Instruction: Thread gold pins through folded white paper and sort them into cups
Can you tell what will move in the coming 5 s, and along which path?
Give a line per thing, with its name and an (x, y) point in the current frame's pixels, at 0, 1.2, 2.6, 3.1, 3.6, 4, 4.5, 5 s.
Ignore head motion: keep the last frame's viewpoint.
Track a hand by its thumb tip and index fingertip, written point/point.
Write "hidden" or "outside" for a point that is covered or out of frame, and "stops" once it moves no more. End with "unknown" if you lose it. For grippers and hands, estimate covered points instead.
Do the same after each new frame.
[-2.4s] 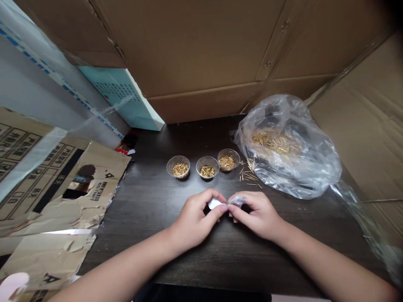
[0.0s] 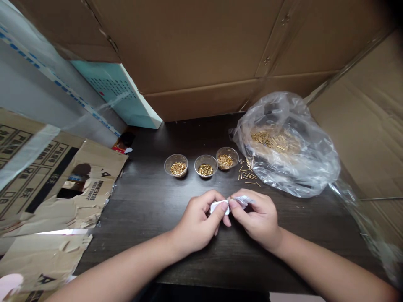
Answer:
folded white printed paper: (242, 200) (243, 201) (234, 202) (236, 205) (234, 210) (237, 208) (245, 198) (243, 196)
left hand: (229, 203)/(225, 213) (224, 199)/(226, 211) (225, 200)/(221, 212) (225, 206)/(222, 213) (225, 207)/(221, 217) (226, 204)/(220, 214) (228, 201)/(227, 207) (221, 199)/(222, 205)
right hand: (230, 203)/(230, 208) (231, 203)/(230, 204) (231, 205)/(227, 207) (231, 209)/(230, 209) (230, 213)/(227, 212) (230, 211)/(226, 212) (233, 200)/(233, 205) (233, 197)/(233, 204)

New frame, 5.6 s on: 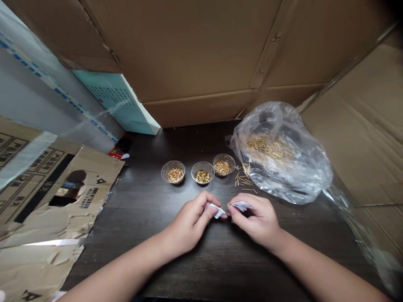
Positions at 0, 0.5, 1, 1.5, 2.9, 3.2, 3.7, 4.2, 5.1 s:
folded white printed paper: (241, 206) (244, 200) (244, 198) (244, 197) (245, 192) (245, 191) (240, 196) (235, 204) (233, 205)
left hand: (218, 207)/(219, 208) (220, 206)/(217, 207) (221, 207)/(216, 207) (220, 206)/(220, 209) (224, 243)/(219, 224) (220, 227)/(223, 215) (220, 222)/(219, 212) (226, 217)/(216, 208) (222, 213)/(225, 211)
right hand: (231, 208)/(230, 212) (234, 201)/(234, 207) (235, 199)/(235, 203) (235, 198)/(235, 203) (236, 194)/(236, 197) (235, 194)/(235, 198) (232, 199)/(233, 204) (226, 210)/(230, 218) (223, 215)/(227, 221)

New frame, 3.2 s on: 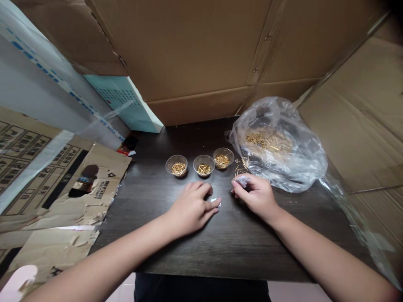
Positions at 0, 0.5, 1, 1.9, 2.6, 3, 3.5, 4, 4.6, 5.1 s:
folded white printed paper: (242, 181) (238, 185) (233, 192) (231, 194) (229, 195) (228, 196) (230, 194) (229, 194) (230, 199) (230, 202)
left hand: (220, 214)/(223, 204) (219, 209)/(219, 201) (225, 204)/(216, 197) (220, 200)/(224, 199) (219, 202)/(216, 202) (213, 201)/(216, 200) (216, 200)/(213, 199) (219, 200)/(221, 200) (222, 198)/(218, 195) (222, 204)/(216, 196)
right hand: (233, 184)/(233, 187) (231, 188)/(232, 193) (225, 198)/(228, 205) (222, 202)/(226, 208) (222, 199)/(225, 207) (225, 197)/(224, 199) (224, 197)/(225, 201) (222, 198)/(224, 205) (225, 201)/(223, 200) (225, 204)/(221, 202)

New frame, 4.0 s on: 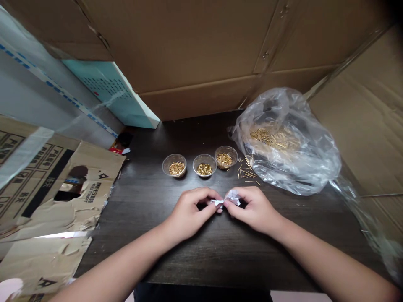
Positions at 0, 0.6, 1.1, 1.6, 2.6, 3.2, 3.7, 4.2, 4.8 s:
folded white printed paper: (232, 197) (234, 203) (234, 208) (233, 211) (231, 210) (232, 215) (234, 175) (227, 175) (233, 193)
left hand: (221, 204)/(223, 204) (225, 203)/(220, 199) (225, 211)/(218, 200) (224, 207)/(220, 204) (225, 213)/(220, 212) (223, 212)/(224, 216) (217, 209)/(215, 216) (216, 208)/(218, 212) (217, 203)/(217, 208)
right hand: (225, 202)/(227, 208) (228, 206)/(226, 205) (228, 210)/(224, 208) (232, 212)/(223, 208) (229, 211)/(220, 209) (231, 213)/(221, 210) (238, 176)/(233, 174) (236, 173)/(234, 173) (224, 199)/(225, 204)

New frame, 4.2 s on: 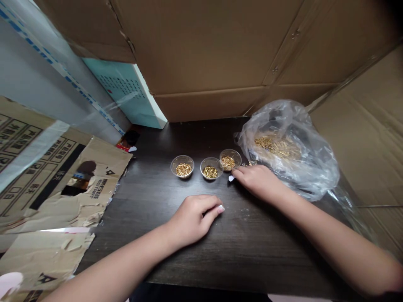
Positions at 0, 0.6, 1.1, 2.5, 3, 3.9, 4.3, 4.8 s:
small folded white paper: (220, 208) (218, 203) (222, 208) (224, 213) (226, 210) (211, 208) (216, 211) (222, 207)
folded white printed paper: (231, 178) (240, 195) (240, 216) (259, 198) (250, 204) (233, 204) (231, 211) (236, 207)
gold pin: hidden hidden hidden (244, 210) (231, 208) (223, 205) (223, 209) (227, 207)
left hand: (223, 210)/(223, 214) (225, 204)/(223, 209) (228, 208)/(227, 213) (230, 216)/(228, 221) (232, 212)/(234, 215) (219, 207)/(219, 210) (221, 211)/(223, 213) (224, 210)/(229, 210)
right hand: (240, 176)/(238, 177) (231, 200)/(232, 206) (232, 215)/(227, 210) (243, 207)/(242, 211) (233, 209)/(233, 209) (236, 208)/(229, 202) (234, 214)/(226, 211) (239, 207)/(233, 208)

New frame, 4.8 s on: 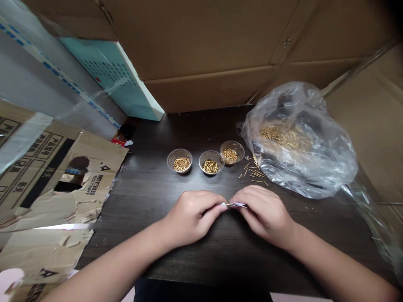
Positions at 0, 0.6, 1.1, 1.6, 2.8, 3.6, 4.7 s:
small folded white paper: (222, 205) (236, 190) (232, 191) (232, 191) (232, 191) (236, 192) (232, 190)
folded white printed paper: (237, 205) (255, 189) (248, 190) (248, 192) (248, 195) (248, 192) (250, 188)
gold pin: (228, 205) (245, 188) (240, 189) (240, 190) (240, 190) (240, 192) (240, 189)
left hand: (224, 208)/(229, 207) (242, 191)/(240, 200) (237, 193)/(236, 200) (238, 193)/(237, 199) stops
right hand: (241, 204)/(234, 206) (254, 189)/(249, 191) (247, 190)/(243, 192) (246, 194)/(242, 192) (247, 197)/(243, 193) (245, 194)/(244, 195) (244, 192)/(245, 193)

